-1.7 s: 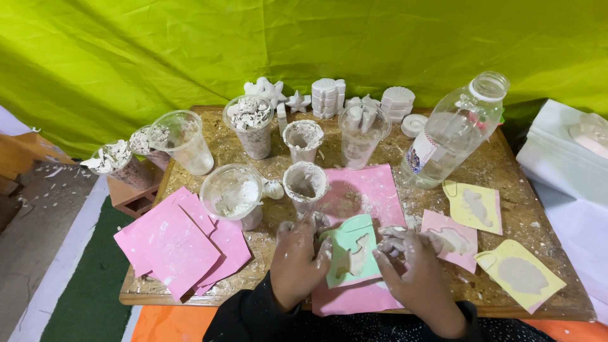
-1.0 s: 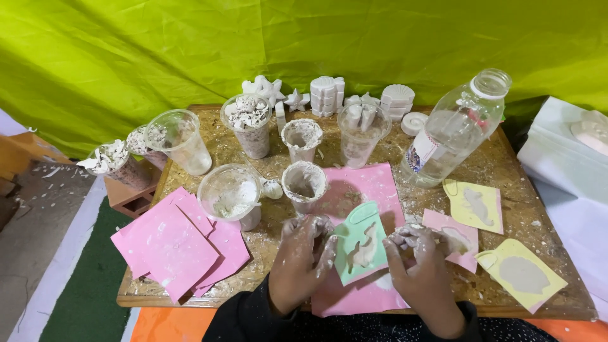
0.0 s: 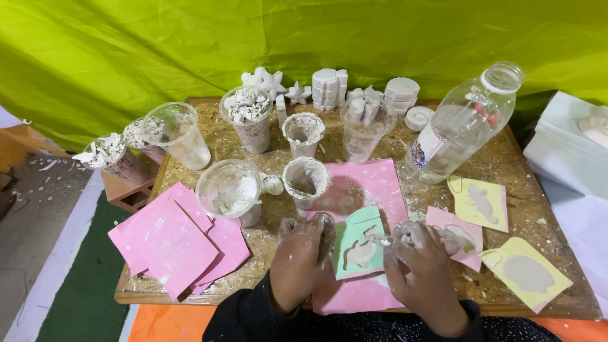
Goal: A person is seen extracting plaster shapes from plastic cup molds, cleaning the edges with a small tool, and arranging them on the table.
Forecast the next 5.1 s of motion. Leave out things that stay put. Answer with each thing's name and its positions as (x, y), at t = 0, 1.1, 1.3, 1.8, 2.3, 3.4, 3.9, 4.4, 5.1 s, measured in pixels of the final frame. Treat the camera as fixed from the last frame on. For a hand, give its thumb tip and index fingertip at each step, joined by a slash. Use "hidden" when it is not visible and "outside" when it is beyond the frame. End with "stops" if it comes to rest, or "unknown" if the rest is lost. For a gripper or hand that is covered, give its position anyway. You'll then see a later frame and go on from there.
green dolphin mold: (360, 244) (363, 255) (374, 257) (367, 255) (365, 256) (370, 265) (363, 251) stops
wooden craft stick: (384, 239) hidden hidden hidden (412, 251) hidden hidden hidden hidden
left hand: (330, 237)/(321, 247) (338, 260)/(341, 251) (347, 266)/(346, 260) (341, 266)/(336, 264) (338, 264)/(338, 263) (334, 244)/(327, 236) (332, 232)/(327, 234) (332, 241)/(321, 247) (330, 243)/(321, 241)
right hand: (389, 256)/(388, 252) (390, 244)/(404, 238) (406, 244)/(427, 231) (413, 237)/(416, 225) (423, 244)/(438, 238) (397, 238)/(405, 243) (395, 245)/(395, 245) (391, 247)/(393, 243) (393, 245)/(396, 235)

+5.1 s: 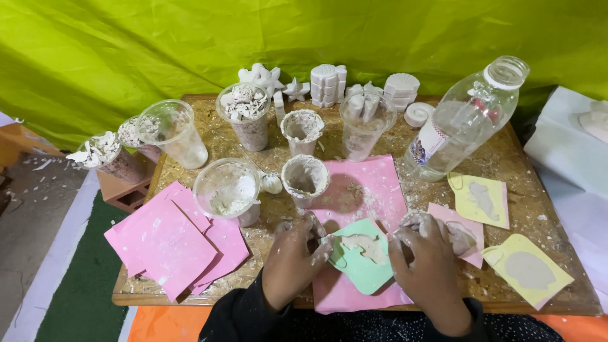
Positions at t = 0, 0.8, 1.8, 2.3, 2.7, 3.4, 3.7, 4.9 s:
left hand: (330, 243)/(321, 240) (327, 243)/(318, 244) (328, 247)/(318, 245) (331, 238)/(308, 197) (331, 242)/(328, 232) (330, 238)/(316, 215) (328, 237)/(320, 233) (319, 230)/(307, 233)
right hand: (393, 245)/(396, 235) (372, 263)/(379, 264) (392, 246)/(401, 245) (391, 243)/(398, 228) (391, 243)/(398, 226) (391, 241)/(408, 226) (396, 243)/(412, 231) (396, 247)/(416, 245)

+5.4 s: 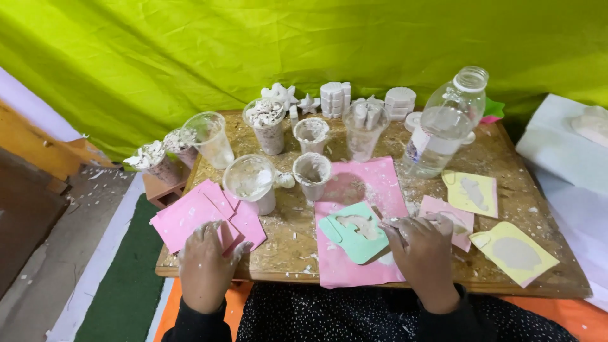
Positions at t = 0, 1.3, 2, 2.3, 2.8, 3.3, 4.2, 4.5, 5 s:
yellow shell mold: (515, 253) (515, 253) (515, 253) (507, 251) (496, 249) outside outside stops
pink paper square: (193, 220) (468, 260) (531, 254) (550, 246) (540, 237) outside outside stops
left hand: (249, 247)/(216, 226) (302, 245)/(302, 224) (307, 240)/(307, 225) (305, 242)/(309, 223) (307, 238)/(311, 224) (307, 239)/(311, 224) (243, 223)/(222, 210) (231, 235)/(194, 224) (209, 226)/(207, 229)
right hand: (385, 228)/(393, 231) (471, 263)/(474, 257) (520, 289)/(513, 267) (495, 287)/(510, 255) (531, 279)/(517, 255) outside (586, 225)/(566, 206) (489, 227)/(497, 214) (482, 235)/(483, 221)

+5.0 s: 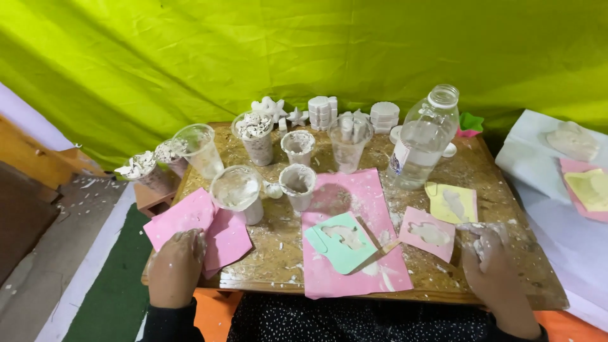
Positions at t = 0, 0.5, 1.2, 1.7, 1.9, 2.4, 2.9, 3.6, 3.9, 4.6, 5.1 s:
yellow seahorse mold: (452, 203) (452, 203) (452, 203) (452, 203) (452, 203) (446, 201) (441, 199) (578, 203) outside outside outside
pink paper square: hidden (165, 218) (369, 254) (494, 203) (464, 203) (461, 204) (467, 210) (563, 213) outside outside outside
pink paper square: (181, 222) (157, 217) (358, 251) (316, 231) (298, 226) (298, 227) (299, 226) (300, 225) (302, 225) (311, 228) (362, 258)
left hand: (199, 236)/(197, 239) (140, 243)/(137, 243) (317, 258)/(324, 254) (281, 242)/(287, 240) (265, 238)/(272, 240) (264, 236)/(268, 250) (264, 235)/(270, 245) (265, 234)/(273, 239) (265, 236)/(273, 240) (274, 248)/(280, 243) (327, 258)/(334, 252)
right hand: (466, 249)/(469, 235) (463, 243)/(477, 238) (398, 278)/(391, 257) (526, 240)/(516, 239) (474, 232)/(465, 220) (465, 229)/(451, 212) (479, 233)/(472, 220) (585, 230)/(591, 229) outside outside (384, 266)/(379, 257)

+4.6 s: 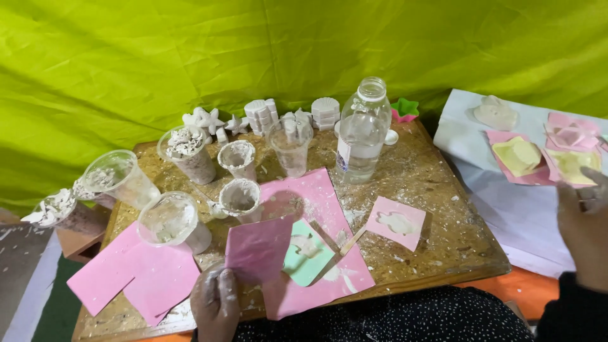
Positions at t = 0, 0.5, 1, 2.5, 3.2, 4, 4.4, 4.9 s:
green dolphin mold: (306, 252) (306, 252) (306, 252) (306, 252) (306, 252) (309, 241) (385, 198) (388, 197)
pink turtle mold: (395, 223) (395, 223) hidden hidden hidden hidden outside outside
pink paper square: (258, 248) (312, 273) (390, 212) hidden hidden hidden outside outside
left hand: (225, 275)/(232, 268) (281, 277)/(287, 269) (232, 269)/(229, 257) unknown
right hand: (564, 183)/(581, 169) (340, 272)/(335, 264) (391, 241)/(386, 229) unknown

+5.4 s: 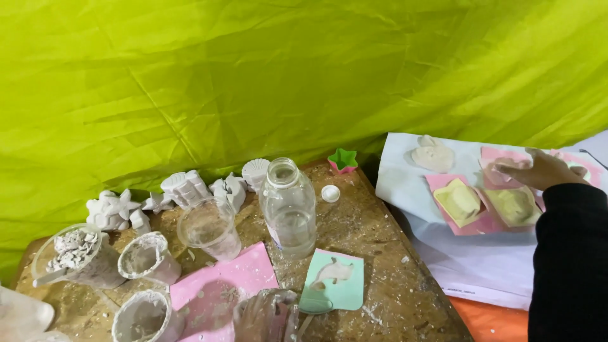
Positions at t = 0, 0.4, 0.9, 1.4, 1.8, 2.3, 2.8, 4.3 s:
pink starfish mold: (505, 168) (504, 167) (513, 145) (410, 205) outside outside outside outside
pink paper square: (504, 166) (503, 166) (505, 150) (403, 200) (300, 331) outside (279, 307) (305, 318)
left hand: (292, 314)/(281, 292) (290, 326)/(272, 298) (294, 311)/(286, 295) (310, 327)/(331, 310) (259, 310)/(310, 302) outside/(279, 338) outside outside
right hand: (493, 164)/(527, 150) (490, 167)/(517, 141) (495, 146)/(530, 111) (394, 225)/(446, 177) outside outside (306, 329)/(328, 300) outside

